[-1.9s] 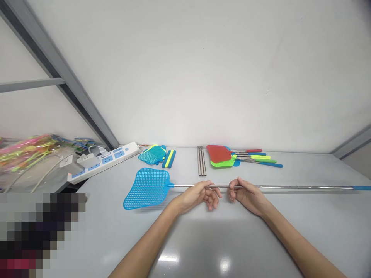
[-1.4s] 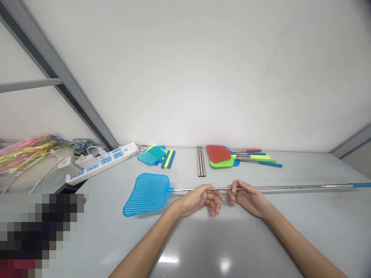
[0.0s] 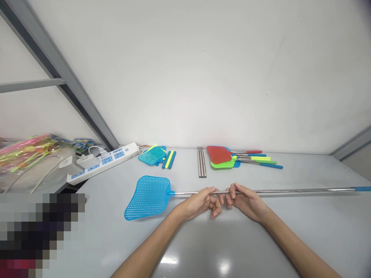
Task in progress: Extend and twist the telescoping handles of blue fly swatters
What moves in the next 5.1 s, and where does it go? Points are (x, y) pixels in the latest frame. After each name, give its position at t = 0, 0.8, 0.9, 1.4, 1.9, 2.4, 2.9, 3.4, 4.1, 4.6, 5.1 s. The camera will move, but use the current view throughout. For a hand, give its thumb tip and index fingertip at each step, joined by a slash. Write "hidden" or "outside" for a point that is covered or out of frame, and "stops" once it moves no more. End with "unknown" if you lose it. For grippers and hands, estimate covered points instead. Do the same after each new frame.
blue telescoping fly swatter: (151, 196) (151, 197) (151, 197) (150, 197) (148, 192) (148, 193) (149, 197) (152, 197) (151, 196) (149, 197) (152, 188)
left hand: (214, 187)/(224, 205) (214, 188)/(222, 208) (215, 188)/(221, 207) (215, 187)/(215, 203) (213, 185)/(211, 200) (213, 185)/(212, 198) (213, 186)/(212, 200) (216, 186)/(213, 201) (215, 185)/(212, 199) (208, 182)/(208, 197) (196, 178)/(195, 190)
right hand: (236, 184)/(235, 198) (234, 185)/(233, 199) (234, 185)/(233, 199) (232, 185)/(231, 199) (229, 183)/(227, 194) (228, 182)/(231, 198) (228, 182)/(231, 200) (229, 184)/(232, 202) (229, 183)/(230, 202) (227, 185)/(228, 202) (226, 182)/(225, 196)

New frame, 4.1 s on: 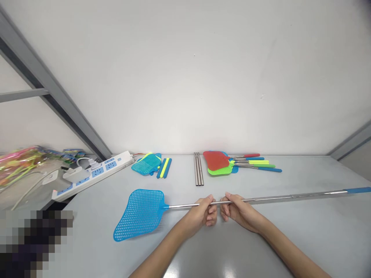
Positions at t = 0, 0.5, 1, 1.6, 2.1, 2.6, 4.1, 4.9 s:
blue telescoping fly swatter: (144, 212) (142, 213) (145, 203) (141, 216) (131, 222) (130, 222) (146, 198) (147, 201)
left hand: (213, 195)/(210, 211) (205, 193)/(206, 209) (192, 188)/(192, 202) (195, 196)/(202, 219) (192, 194)/(196, 215) (192, 194)/(194, 216) (188, 187)/(189, 201) (186, 189)/(192, 206)
right hand: (228, 192)/(229, 214) (226, 194)/(227, 214) (225, 191)/(224, 208) (225, 195)/(226, 214) (211, 190)/(210, 211) (207, 192)/(207, 216) (214, 184)/(217, 201) (213, 187)/(216, 205)

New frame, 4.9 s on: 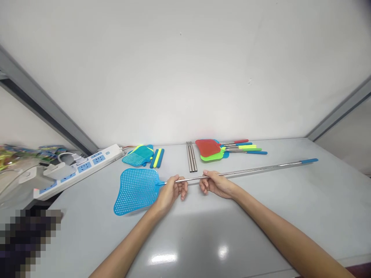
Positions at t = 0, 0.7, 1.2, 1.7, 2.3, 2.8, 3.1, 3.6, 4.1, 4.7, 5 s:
blue telescoping fly swatter: (141, 189) (140, 195) (139, 195) (139, 198) (139, 205) (138, 206) stops
left hand: (180, 176)/(186, 190) (183, 177)/(190, 194) (184, 179)/(189, 197) (186, 181)/(191, 200) (189, 183)/(200, 201) (189, 183)/(197, 201) (189, 183)/(195, 202) (190, 184)/(192, 201) (189, 183)/(192, 201) (189, 184)/(196, 207) (189, 184)/(196, 206)
right hand: (205, 171)/(209, 187) (204, 173)/(200, 193) (205, 174)/(199, 196) (202, 177)/(199, 198) (201, 178)/(200, 199) (200, 178)/(196, 189) (200, 178)/(196, 189) (200, 177)/(196, 189) (200, 178)/(195, 187) (200, 178)/(195, 194) (200, 178)/(195, 192)

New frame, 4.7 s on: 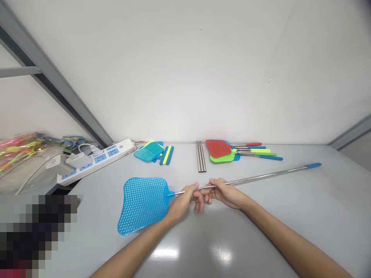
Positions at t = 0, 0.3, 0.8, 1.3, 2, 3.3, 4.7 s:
blue telescoping fly swatter: (147, 203) (147, 203) (147, 204) (147, 203) (151, 196) (146, 203) (144, 206)
left hand: (198, 184)/(204, 208) (198, 183)/(204, 207) (199, 184)/(204, 207) (196, 181)/(201, 198) (187, 175)/(195, 179) (197, 182)/(208, 182) (199, 185)/(207, 185)
right hand: (210, 179)/(203, 194) (210, 179)/(203, 193) (210, 179)/(203, 191) (210, 178)/(201, 188) (212, 175)/(201, 174) (210, 180)/(200, 190) (210, 182)/(201, 195)

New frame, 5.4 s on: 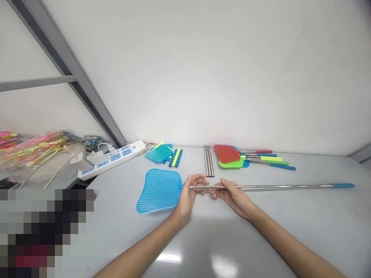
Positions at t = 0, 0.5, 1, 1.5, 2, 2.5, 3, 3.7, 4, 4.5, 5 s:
blue telescoping fly swatter: (163, 190) (165, 181) (167, 181) (169, 184) (168, 189) (172, 188) (173, 185) (173, 183) (173, 184) (172, 184) (175, 186)
left hand: (192, 175)/(206, 177) (179, 174)/(188, 173) (186, 176)/(196, 181) (189, 177)/(200, 185) (187, 181)/(200, 187) (192, 183)/(206, 191) (192, 180)/(205, 189) (193, 178)/(203, 187) (192, 179)/(199, 190) (188, 177)/(195, 187) (197, 182)/(206, 196)
right hand: (222, 178)/(213, 189) (222, 179)/(212, 189) (223, 180)/(213, 199) (223, 181)/(212, 197) (223, 182)/(211, 200) (221, 184)/(212, 206) (221, 183)/(208, 204) (221, 181)/(209, 197) (222, 180)/(217, 195) (227, 178)/(225, 194) (226, 180)/(219, 201)

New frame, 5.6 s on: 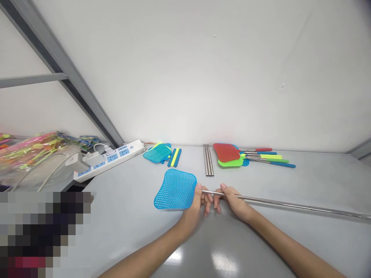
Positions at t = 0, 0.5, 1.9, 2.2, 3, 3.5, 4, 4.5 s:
blue telescoping fly swatter: (178, 189) (177, 185) (170, 182) (170, 184) (172, 185) (172, 187) (174, 191) (174, 190)
left hand: (200, 185)/(214, 202) (197, 181)/(207, 193) (191, 175)/(204, 182) (191, 176)/(205, 183) (193, 178)/(205, 191) (195, 180)/(208, 193) (197, 182)/(209, 195) (198, 182)/(210, 194)
right hand: (222, 184)/(214, 210) (217, 184)/(216, 203) (230, 178)/(232, 196) (230, 178)/(231, 197) (229, 177)/(227, 200) (228, 179)/(225, 202) (227, 181)/(223, 205) (226, 181)/(219, 203)

